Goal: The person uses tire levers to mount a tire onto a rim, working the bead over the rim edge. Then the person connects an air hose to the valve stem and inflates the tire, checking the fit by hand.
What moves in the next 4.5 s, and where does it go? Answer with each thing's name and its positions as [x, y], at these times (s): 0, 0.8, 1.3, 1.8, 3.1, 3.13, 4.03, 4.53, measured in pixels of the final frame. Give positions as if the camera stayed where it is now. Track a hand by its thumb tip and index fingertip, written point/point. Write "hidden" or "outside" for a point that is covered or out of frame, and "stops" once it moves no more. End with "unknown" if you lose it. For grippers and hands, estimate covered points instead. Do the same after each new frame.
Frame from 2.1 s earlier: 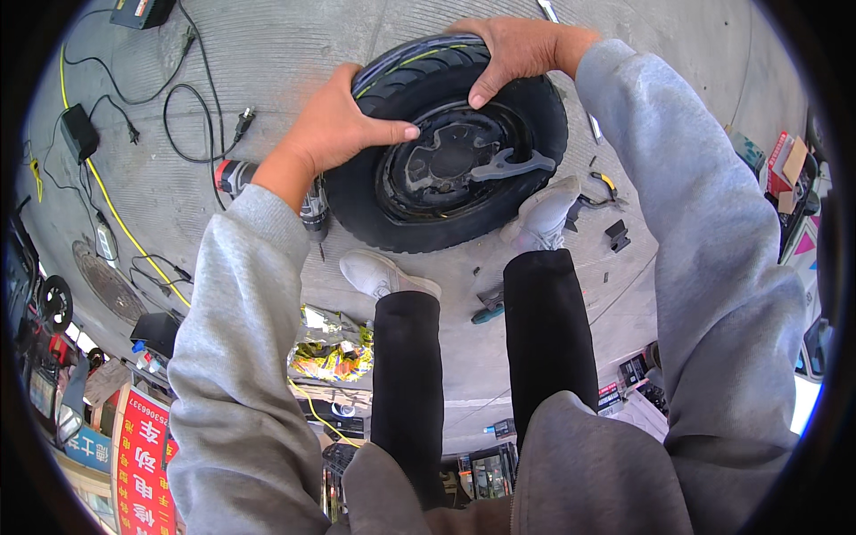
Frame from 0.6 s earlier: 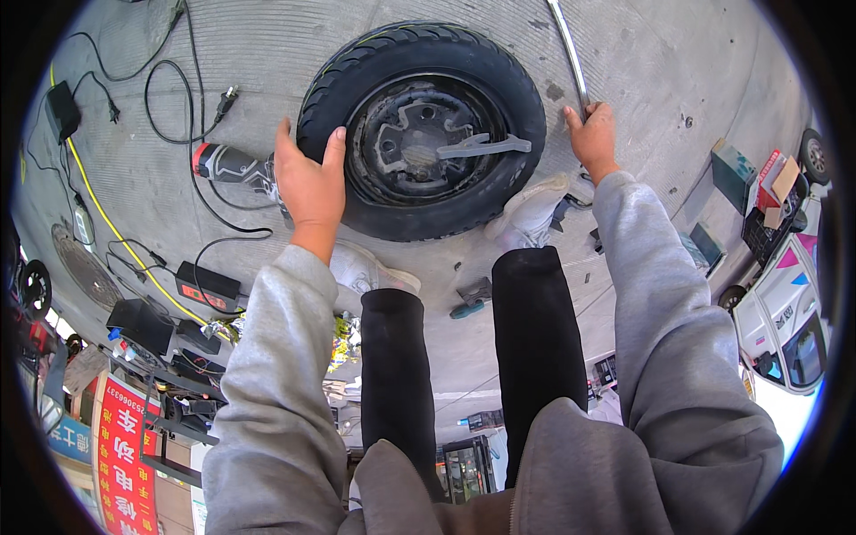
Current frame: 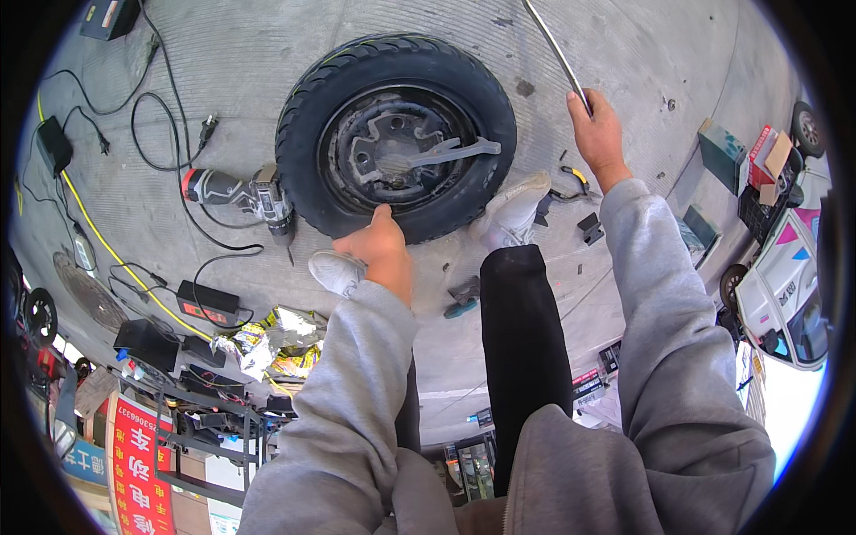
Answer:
long steel tire lever: [562, 60] [433, 135] [442, 143] [443, 131] [433, 154] [436, 153] [453, 191] [404, 264]
left hand: [385, 207]/[347, 237] [356, 190]/[315, 208] [354, 195]/[314, 212] [344, 174]/[283, 185] [346, 185]/[313, 203] [344, 183]/[308, 199] [351, 125]/[303, 74] [349, 132]/[298, 80]
right hand: [572, 97]/[577, 100] [442, 141]/[447, 124] [435, 160]/[442, 148] [449, 136]/[462, 123] [429, 162]/[443, 150] [431, 163]/[446, 153] [446, 195]/[450, 218] [385, 268]/[390, 286]

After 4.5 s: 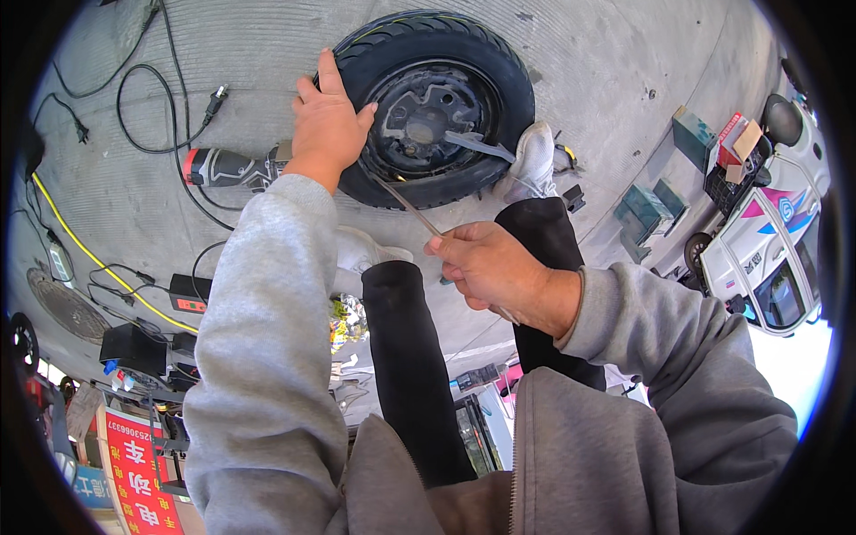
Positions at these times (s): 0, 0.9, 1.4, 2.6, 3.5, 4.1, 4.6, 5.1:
black tire on metal rim: [428, 112] [426, 120] [424, 114] [418, 114] [399, 116] [402, 117] [423, 112] [425, 113]
long steel tire lever: [439, 235] [332, 241] [334, 241] [375, 234] [451, 106] [456, 118] [479, 153] [455, 238]
left hand: [370, 108]/[318, 53] [368, 104]/[317, 54] [365, 74]/[321, 56] [345, 100]/[310, 89] [373, 170]/[347, 202] [369, 177]/[359, 194] [370, 109]/[330, 39] [376, 106]/[338, 44]
right hand: [430, 241]/[430, 258] [307, 272]/[319, 269] [316, 294]/[330, 282] [388, 285]/[398, 269] [450, 110]/[462, 99] [450, 135]/[466, 122] [496, 153]/[516, 169] [453, 248]/[471, 269]

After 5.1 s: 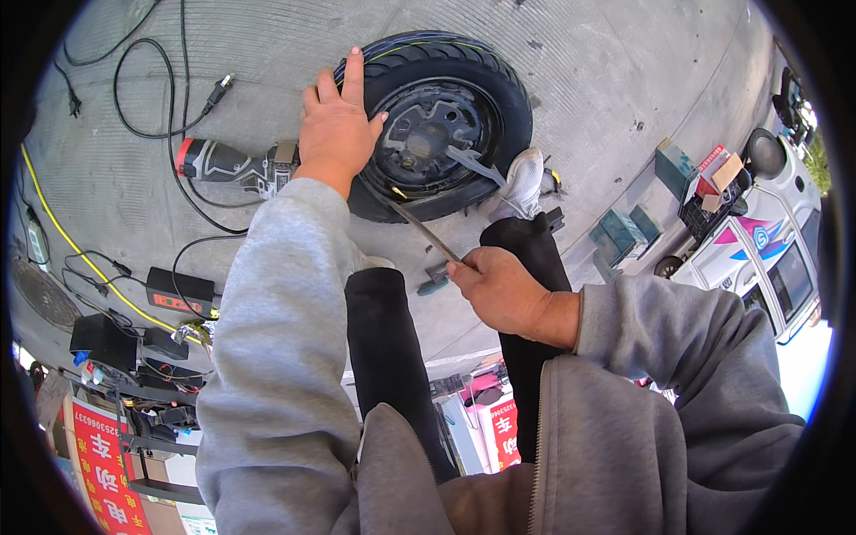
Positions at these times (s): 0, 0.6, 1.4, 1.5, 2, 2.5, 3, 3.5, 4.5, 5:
black tire on metal rim: [428, 128] [430, 134] [421, 133] [420, 132] [419, 131] [420, 131] [419, 128] [422, 129] [423, 126] [409, 126]
long steel tire lever: [448, 254] [402, 273] [373, 256] [374, 256] [381, 260] [384, 260] [385, 257] [410, 241] [515, 158] [461, 119]
left hand: [379, 115]/[352, 48] [374, 113]/[345, 50] [342, 144]/[300, 129] [343, 149]/[299, 132] [320, 155]/[270, 141] [341, 161]/[306, 158] [345, 152]/[307, 155] [362, 156]/[318, 147] [388, 185]/[370, 203] [409, 188]/[398, 208]
right hand: [446, 264]/[461, 285] [399, 311]/[410, 318] [366, 290]/[375, 290] [367, 292]/[376, 292] [376, 302]/[386, 302] [378, 304]/[387, 302] [374, 308]/[382, 311] [404, 295]/[414, 292] [549, 163]/[542, 157] [468, 123]/[471, 114]

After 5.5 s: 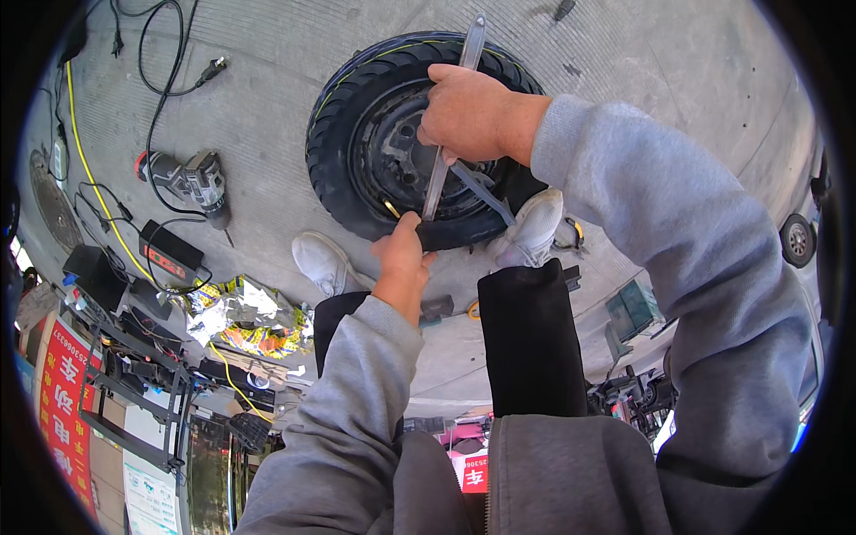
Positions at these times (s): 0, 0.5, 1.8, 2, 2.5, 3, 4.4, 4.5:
long steel tire lever: [453, 120] [446, 119] [445, 122] [446, 120] [450, 122] [448, 112] [467, 78] [466, 91]
left hand: [413, 215]/[404, 230] [412, 208]/[409, 222] [422, 251]/[418, 218] [419, 252]/[422, 218] [430, 240]/[420, 209] [437, 185]/[440, 207] [419, 241]/[422, 218] [418, 240]/[420, 218]
right hand: [454, 153]/[456, 144] [445, 153]/[449, 157] [440, 160]/[444, 163] [442, 163]/[447, 163] [449, 170]/[453, 163] [442, 167]/[447, 165] [465, 56]/[453, 60] [457, 77]/[449, 79]

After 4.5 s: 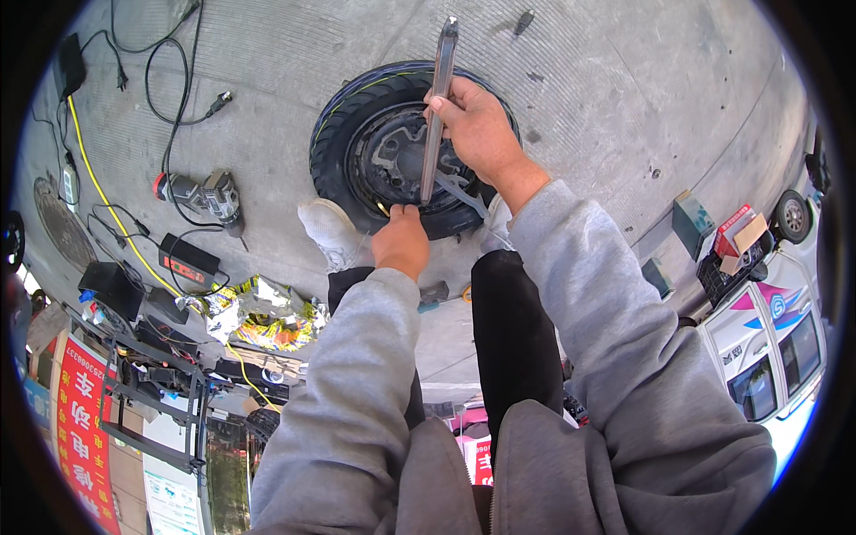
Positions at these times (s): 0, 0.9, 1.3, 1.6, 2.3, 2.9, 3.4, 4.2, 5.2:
long steel tire lever: [437, 110] [415, 132] [420, 135] [422, 133] [455, 161] [476, 207] [452, 267] [444, 144] [456, 190]
left hand: [410, 234]/[411, 215] [413, 242]/[408, 220] [425, 193]/[418, 187] [424, 172]/[422, 173] [366, 149]/[336, 94] [370, 147]/[344, 94] [370, 143]/[346, 93] [413, 232]/[411, 218] [428, 218]/[413, 214]
right hand: [429, 100]/[422, 100] [407, 123]/[409, 126] [413, 135]/[417, 138] [412, 108]/[405, 81] [472, 149]/[477, 135] [473, 216]/[506, 223] [467, 312]/[471, 311] [446, 151]/[459, 120] [467, 199]/[471, 190]

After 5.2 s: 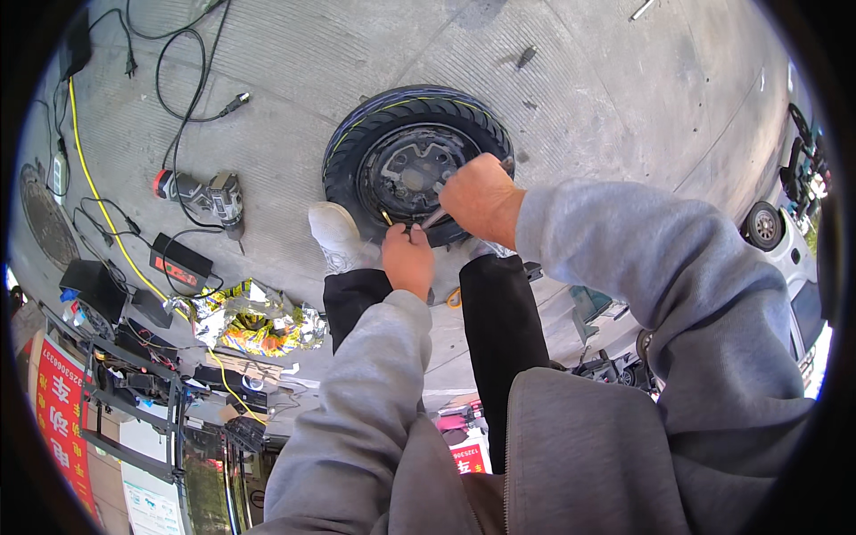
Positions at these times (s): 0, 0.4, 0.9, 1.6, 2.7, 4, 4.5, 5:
black tire on metal rim: [417, 167] [417, 167] [417, 167] [417, 167] [422, 175] [410, 93] [489, 93] [474, 106]
long steel tire lever: [455, 203] [468, 214] [456, 265] [442, 295] [450, 331] [533, 179] [643, 195] [643, 195]
gray forked tire tool: [456, 203] [456, 203] [456, 203] [456, 203] [464, 208] [664, 151] stops
left hand: [426, 228]/[410, 224] [452, 217]/[460, 209] [447, 244]/[446, 250] [443, 273]/[447, 274] [354, 236]/[369, 225] [393, 11]/[285, 26] [463, 165]/[374, 54] [441, 87]/[355, 24]
right hand: [468, 212]/[471, 204] [481, 221]/[492, 226] [446, 289]/[464, 291] [443, 339]/[454, 336] [448, 325]/[450, 358] [514, 230]/[514, 240] [565, 344]/[566, 330] [465, 384]/[464, 378]

